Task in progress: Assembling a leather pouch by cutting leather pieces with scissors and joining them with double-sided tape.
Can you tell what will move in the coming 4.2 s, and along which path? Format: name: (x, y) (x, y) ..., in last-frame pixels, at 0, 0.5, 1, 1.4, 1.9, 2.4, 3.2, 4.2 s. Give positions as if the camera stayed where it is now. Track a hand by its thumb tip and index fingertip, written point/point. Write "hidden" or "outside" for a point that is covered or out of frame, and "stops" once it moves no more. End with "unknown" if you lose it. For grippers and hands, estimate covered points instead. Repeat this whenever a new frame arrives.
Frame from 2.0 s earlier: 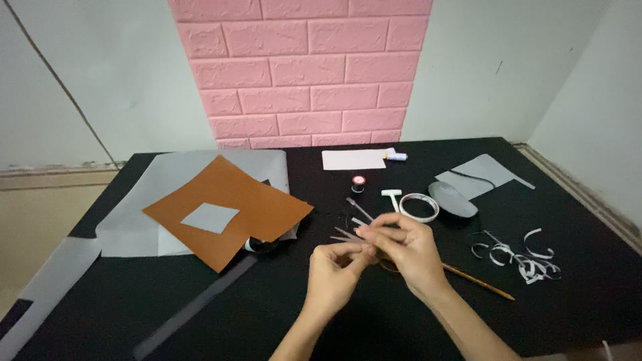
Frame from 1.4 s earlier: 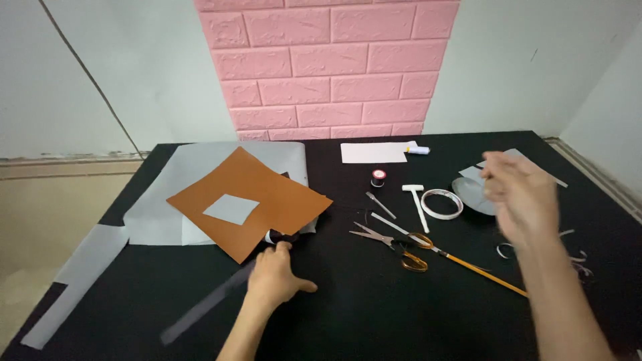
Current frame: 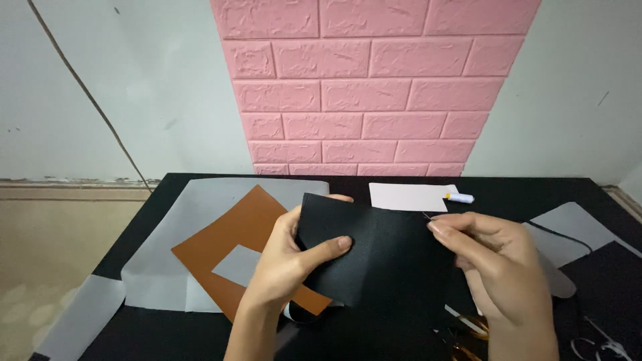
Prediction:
black leather pouch piece: (373, 256) (383, 262) (394, 209) (383, 226) (369, 236) (372, 209) (320, 212) (350, 257)
sewing needle with black thread: (426, 216) (429, 217) hidden hidden hidden (387, 227) hidden (347, 272)
left hand: (350, 238)/(350, 207) (353, 239)/(352, 198) (390, 328)/(385, 215) (368, 257)/(363, 227) (350, 237)/(356, 208) (357, 254)/(391, 246) (346, 224)/(347, 221) (350, 278)/(313, 276)
right hand: (437, 230)/(430, 221) (439, 233)/(430, 225) (388, 239)/(382, 238) (431, 269)/(425, 281) (462, 229)/(457, 230) (397, 241)/(386, 237) (391, 236)/(379, 233) (360, 276)/(364, 290)

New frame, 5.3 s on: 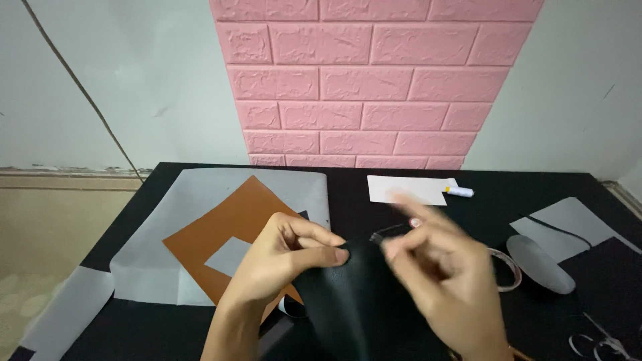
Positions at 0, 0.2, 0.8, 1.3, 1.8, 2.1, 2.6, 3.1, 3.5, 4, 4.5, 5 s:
black leather pouch piece: (356, 301) (353, 308) (356, 308) (359, 308) (359, 307) (360, 307) (360, 300) (345, 219) (330, 212) (371, 227) (366, 283) (367, 292)
sewing needle with black thread: (378, 237) (366, 256) (368, 260) (373, 258) (375, 258) (375, 255) (377, 251) (373, 237) (370, 244) (372, 241) (378, 249) (379, 249)
left hand: (350, 255)/(350, 256) (353, 265)/(352, 265) (357, 266)/(355, 272) (360, 268)/(357, 276) (361, 267)/(361, 279) (362, 265)/(355, 283) (360, 264)/(366, 265) (358, 246)/(354, 240) (353, 252)/(352, 247) (353, 239)/(350, 251) (365, 252)/(365, 272) (368, 254)/(372, 263)
right hand: (388, 247)/(394, 268) (375, 261)/(383, 281) (376, 265)/(384, 291) (382, 265)/(390, 293) (383, 267)/(392, 290) (385, 264)/(394, 287) (386, 259)/(390, 286) (384, 245)/(380, 257) (378, 247)/(377, 245) (381, 248)/(379, 254) (389, 258)/(389, 281) (390, 257)/(390, 280)

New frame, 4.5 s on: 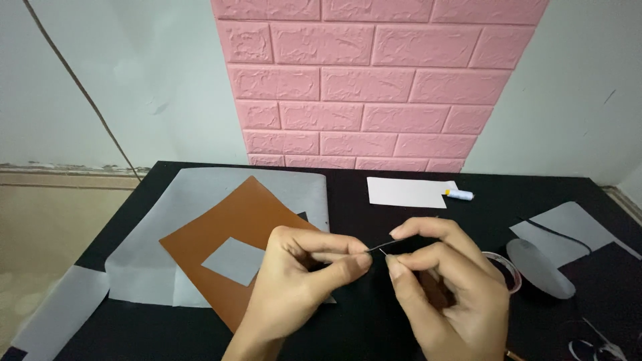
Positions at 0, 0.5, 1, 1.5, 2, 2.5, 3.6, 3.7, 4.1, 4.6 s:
black leather pouch piece: (371, 286) (372, 295) (380, 230) (381, 269) (384, 245) (365, 217) (351, 228) (364, 236) (366, 269) (369, 291)
sewing needle with black thread: (383, 252) (385, 251) (382, 244) (385, 256) (385, 253) (371, 248) (341, 233) (353, 240) (370, 262) (379, 251)
left hand: (370, 254)/(369, 274) (373, 257)/(376, 266) (374, 250)/(367, 254) (376, 259)/(379, 262) (368, 261)/(374, 264) (368, 255)/(364, 247) (314, 226)/(308, 261) (326, 231)/(317, 265) (359, 256)/(345, 269) (361, 266)/(360, 277)
right hand: (395, 261)/(394, 284) (396, 259)/(396, 283) (394, 249)/(388, 264) (396, 263)/(395, 286) (394, 258)/(395, 288) (383, 247)/(378, 242) (420, 216)/(419, 190) (408, 216)/(400, 201) (375, 236)/(366, 245) (388, 224)/(373, 240)

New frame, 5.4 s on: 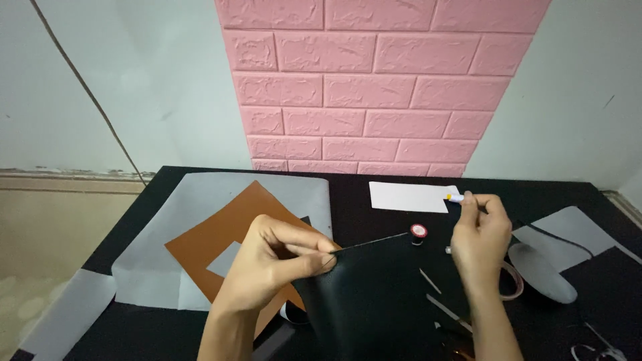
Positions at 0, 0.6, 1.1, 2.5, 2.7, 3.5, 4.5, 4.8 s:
black leather pouch piece: (361, 301) (358, 301) (369, 299) (369, 290) (374, 286) (370, 298) (373, 237) (373, 238)
sewing needle with black thread: hidden hidden hidden (394, 252) (388, 245) (386, 249) stops
left hand: (337, 259)/(342, 265) (331, 254)/(338, 263) (365, 298)/(372, 295) (367, 245)/(369, 244) (371, 246)/(372, 246) (371, 248)/(373, 244) (363, 257)/(366, 251) (365, 266)/(367, 259)
right hand: (468, 196)/(463, 207) (449, 198)/(442, 204) (397, 297)/(368, 253) (404, 255)/(399, 263) (402, 260)/(395, 254) (400, 264)/(395, 258) (397, 251)/(387, 251) (396, 252)/(387, 252)

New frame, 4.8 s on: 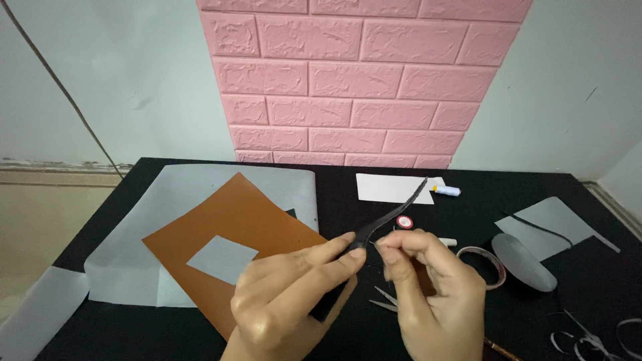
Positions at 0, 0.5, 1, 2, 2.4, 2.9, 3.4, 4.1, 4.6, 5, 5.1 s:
black leather pouch piece: (363, 236) (367, 246) (370, 246) (365, 229) (375, 271) (356, 295) (338, 276) (359, 314) (363, 326) stops
sewing needle with black thread: (373, 244) (373, 249) (372, 250) (355, 222) (366, 247) hidden hidden hidden (361, 278) (361, 278) (361, 270)
left hand: (356, 264)/(357, 258) (359, 276)/(360, 261) (364, 273)/(365, 261) (337, 235)/(346, 226) (358, 256)/(364, 256) (354, 262)/(356, 254) (324, 239)/(327, 232) (349, 272)/(350, 264) (357, 288)/(360, 280) stops
right hand: (387, 248)/(377, 248) (389, 250)/(381, 250) (386, 252)/(375, 253) (391, 231)/(379, 223) (370, 240)/(363, 248) (428, 197)/(434, 217) (456, 179)/(453, 199) (423, 222)/(416, 219) (372, 275)/(362, 280) (367, 268)/(359, 279) (368, 261)/(360, 272)

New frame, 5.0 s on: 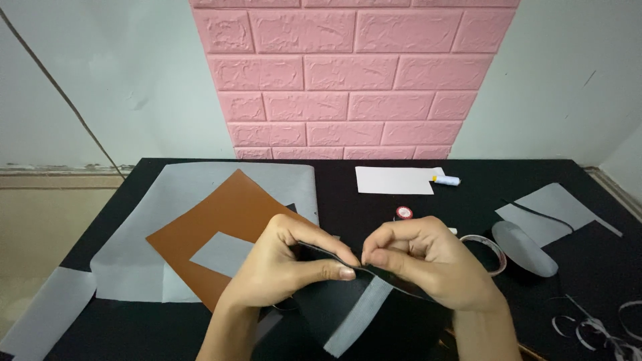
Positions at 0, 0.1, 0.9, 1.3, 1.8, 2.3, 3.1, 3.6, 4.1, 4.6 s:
black leather pouch piece: (361, 313) (361, 312) (321, 285) (319, 286) (349, 297) (344, 264) (348, 230) (354, 251) stops
sewing needle with black thread: (362, 265) (362, 257) hidden hidden hidden hidden (367, 223) stops
left hand: (357, 274)/(360, 265) (356, 273)/(359, 265) (301, 250)/(298, 242) (301, 249)/(300, 241) (330, 260)/(326, 251) (309, 206)/(373, 212) (332, 210)/(335, 218) (351, 219)/(350, 227) stops
right hand: (367, 255)/(360, 265) (368, 248)/(361, 259) (454, 179)/(466, 199) (466, 176)/(472, 198) (374, 264)/(376, 237) (352, 246)/(391, 230) (372, 233)/(380, 224) (368, 237)/(361, 236) (371, 235)/(365, 235) (371, 236)/(366, 233)

